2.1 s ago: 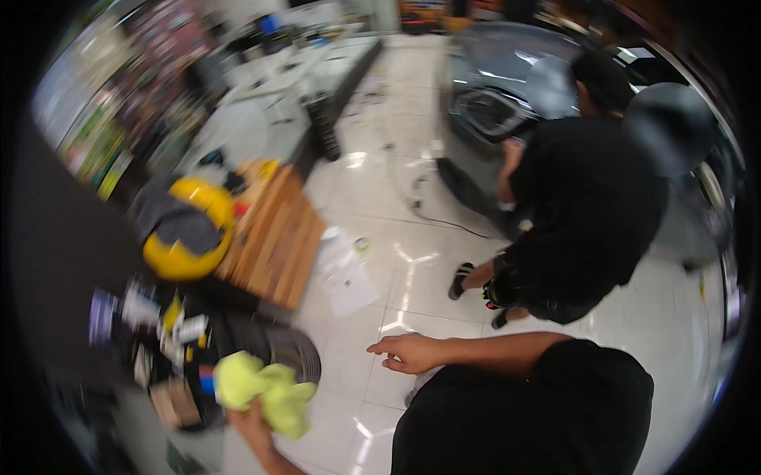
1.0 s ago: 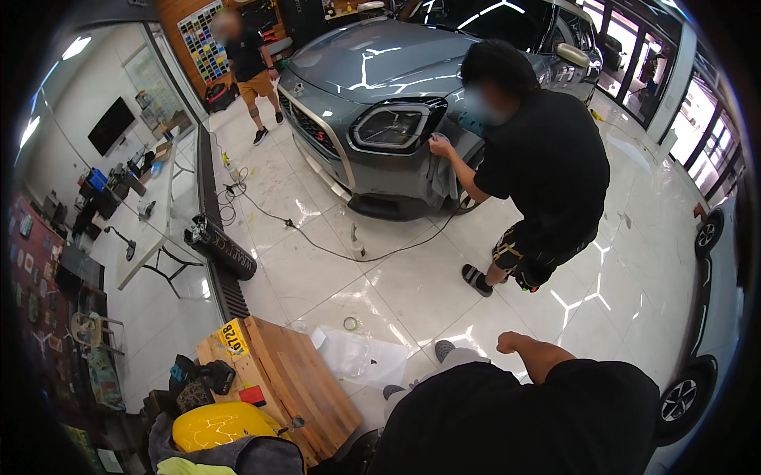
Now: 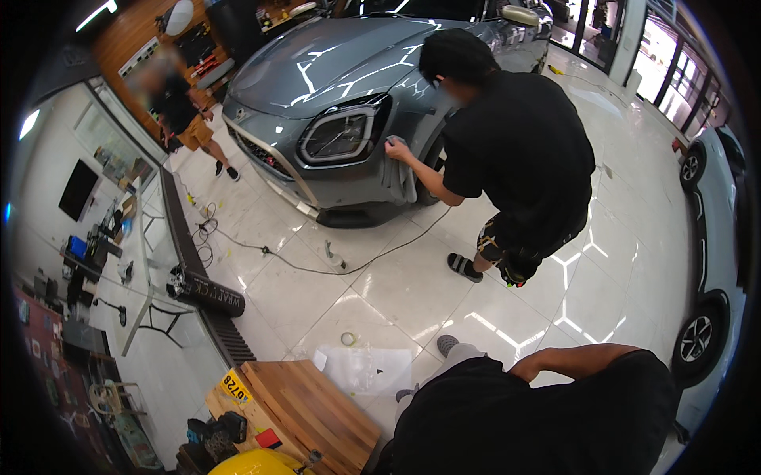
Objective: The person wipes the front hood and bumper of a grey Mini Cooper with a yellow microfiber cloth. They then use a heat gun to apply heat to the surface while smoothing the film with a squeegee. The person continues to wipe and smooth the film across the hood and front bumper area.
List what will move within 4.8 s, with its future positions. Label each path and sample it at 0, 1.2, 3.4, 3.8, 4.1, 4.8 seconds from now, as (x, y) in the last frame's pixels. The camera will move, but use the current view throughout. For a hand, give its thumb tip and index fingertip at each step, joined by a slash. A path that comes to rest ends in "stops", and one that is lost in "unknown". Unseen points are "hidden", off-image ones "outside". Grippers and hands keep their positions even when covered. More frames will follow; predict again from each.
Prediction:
slim metal utility knife: hidden hidden (223, 398) (223, 398) (230, 395) (238, 360)
left hand: (389, 438)/(382, 431) (398, 451)/(399, 445) (393, 417)/(395, 417) (377, 421)/(381, 421) (259, 386)/(258, 389) (257, 373)/(258, 373)
right hand: (510, 392)/(499, 390) (483, 338)/(486, 338) (368, 315)/(365, 309) (400, 364)/(397, 358) (394, 339)/(393, 335) (320, 291)/(317, 289)

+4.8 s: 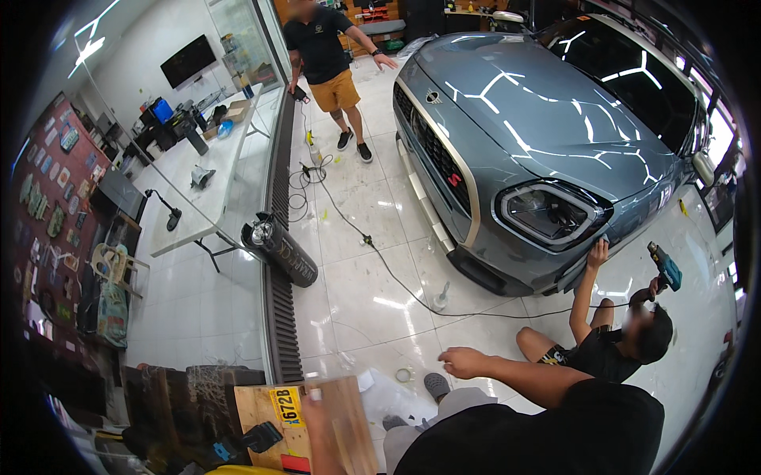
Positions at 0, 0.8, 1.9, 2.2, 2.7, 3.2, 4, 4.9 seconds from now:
slim metal utility knife: (315, 394) (382, 403) (424, 289) (403, 314) (476, 388) (477, 468) outside (617, 462)
left hand: (319, 400)/(319, 399) (381, 393)/(384, 392) (411, 302)/(411, 305) (394, 289)/(394, 291) (432, 279)/(434, 272) (552, 259)/(563, 237) (643, 442)/(642, 444) (601, 431)/(596, 431)
right hand: (446, 368)/(440, 361) (413, 402)/(407, 398) (436, 319)/(433, 317) (419, 341)/(418, 339) (468, 400)/(469, 403) (455, 465)/(452, 467) outside (598, 473)/(596, 473)

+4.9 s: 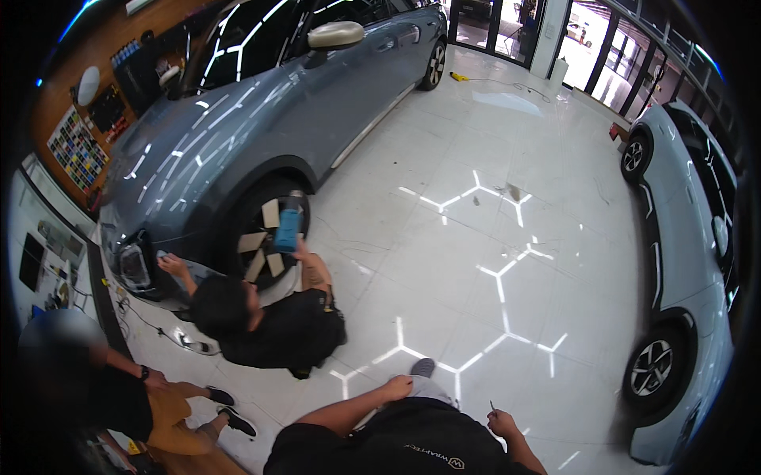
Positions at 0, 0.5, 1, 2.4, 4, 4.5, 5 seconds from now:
slim metal utility knife: (492, 407) (563, 373) (567, 266) hidden hidden hidden hidden
left hand: (411, 388)/(410, 388) (464, 365)/(455, 362) (524, 326)/(516, 323) (512, 388)/(504, 393) (425, 304)/(414, 309) (448, 205)/(442, 212) (494, 124)/(490, 127)
right hand: (490, 420)/(490, 419) (556, 385)/(556, 387) (567, 275)/(567, 280) (558, 286)/(558, 288) (553, 296)/(555, 298) (544, 220)/(543, 225) (549, 202)/(549, 207)

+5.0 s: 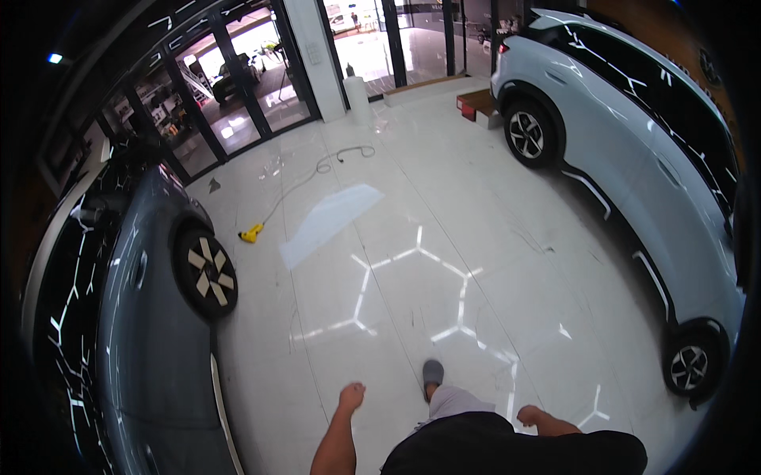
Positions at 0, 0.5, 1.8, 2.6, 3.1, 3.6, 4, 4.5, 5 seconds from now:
black-framed glass door with PUSH sticker: hidden hidden hidden (441, 47) (441, 47) (441, 47) (441, 47) (441, 47) (429, 33)
left hand: (362, 391)/(359, 391) (344, 352)/(344, 357) (331, 148)/(331, 150) (373, 118)/(371, 120) (417, 75)/(416, 77) (432, 85)/(430, 87) (454, 65)/(453, 67) (458, 70)/(457, 71) (467, 62)/(468, 64)
right hand: (517, 419)/(519, 420) (448, 239)/(448, 240) (410, 131)/(412, 135) (429, 101)/(431, 104) (453, 112)/(454, 114) (484, 85)/(484, 86) (492, 90)/(494, 93) (483, 46)/(483, 48) (464, 10)/(461, 8)

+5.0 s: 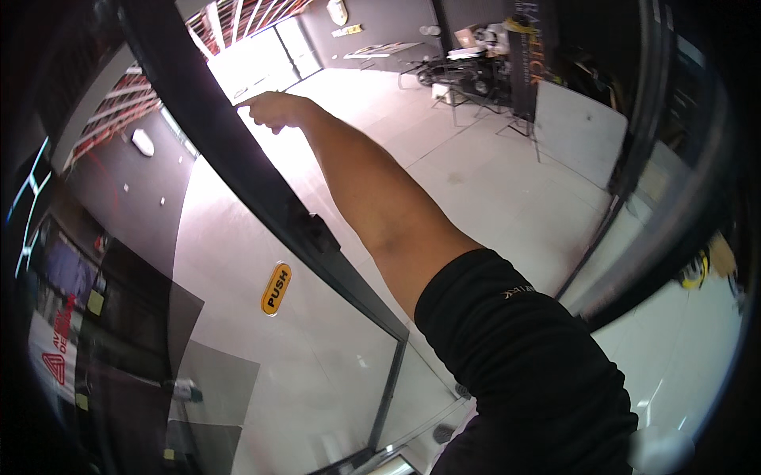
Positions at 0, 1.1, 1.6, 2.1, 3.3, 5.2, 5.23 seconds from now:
black-framed glass door with PUSH sticker: (208, 303) (253, 356) (269, 398) (283, 401) outside hidden hidden
left hand: (389, 452)/(393, 453) outside outside outside outside unknown
right hand: (264, 109)/(245, 98) (473, 246)/(468, 273) (552, 306)/(538, 334) (556, 313)/(551, 307) unknown

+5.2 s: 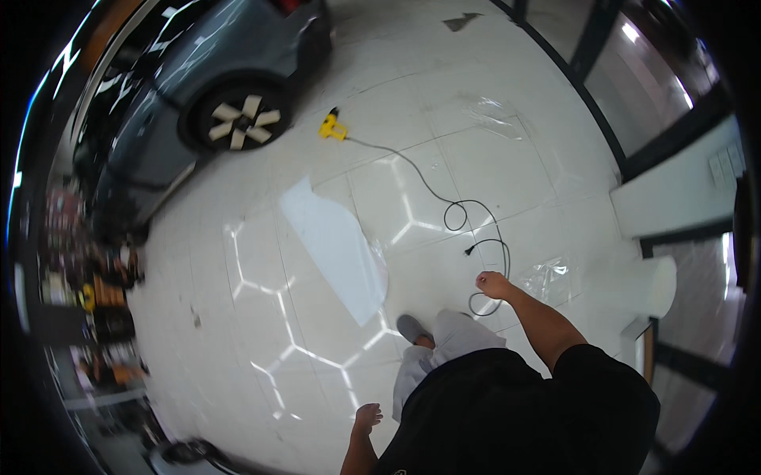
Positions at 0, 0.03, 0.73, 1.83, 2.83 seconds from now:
yellow corded heat gun: (332, 127) (332, 127) (332, 127) (215, 200) (143, 297)
left hand: (376, 405)/(377, 405) (368, 398)/(369, 398) (314, 162)/(310, 166) (234, 204)/(235, 207) (157, 310)/(164, 306)
right hand: (480, 283)/(480, 284) (478, 280)/(479, 281) (486, 260)/(489, 272) (320, 93)/(322, 92) (126, 132)/(128, 133)

